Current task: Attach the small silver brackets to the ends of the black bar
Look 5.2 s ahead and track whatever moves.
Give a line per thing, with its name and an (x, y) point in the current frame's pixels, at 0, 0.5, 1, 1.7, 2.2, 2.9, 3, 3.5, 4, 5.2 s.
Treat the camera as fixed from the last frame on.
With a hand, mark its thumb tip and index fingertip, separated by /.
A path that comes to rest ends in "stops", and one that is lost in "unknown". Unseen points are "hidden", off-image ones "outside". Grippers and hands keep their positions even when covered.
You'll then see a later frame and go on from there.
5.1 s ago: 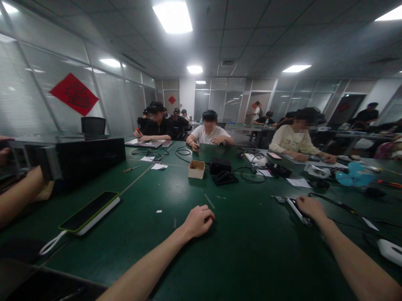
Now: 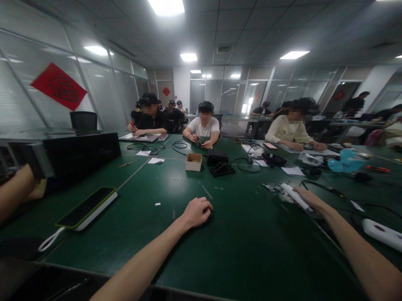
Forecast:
black bar with silver-white frame: (296, 197) (280, 203) (262, 209) (215, 225) stops
pile of small silver brackets: (272, 187) (272, 187) (272, 187) (272, 187) (272, 187) (272, 187) (272, 187) (272, 186) hidden (251, 209)

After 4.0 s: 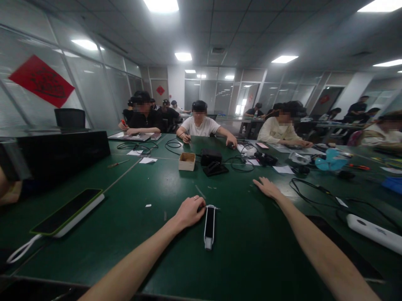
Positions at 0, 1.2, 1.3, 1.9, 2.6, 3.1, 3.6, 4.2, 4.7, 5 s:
right hand: (255, 181)/(260, 178) (246, 186)/(244, 186) (246, 188)/(245, 190) (247, 202)/(248, 205) (222, 208)/(221, 210) (221, 208)/(219, 209) (222, 210)/(218, 208) (218, 212)/(216, 211) stops

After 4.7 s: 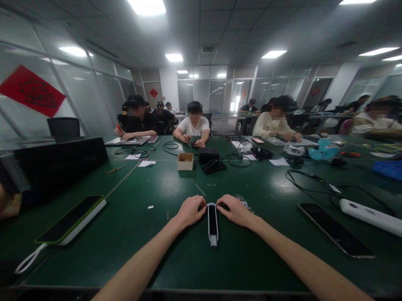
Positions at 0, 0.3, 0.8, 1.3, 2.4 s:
right hand: (218, 207)/(217, 207) (219, 207)/(217, 207) (235, 193)/(233, 192) (243, 197)/(241, 199) (244, 199)/(244, 201)

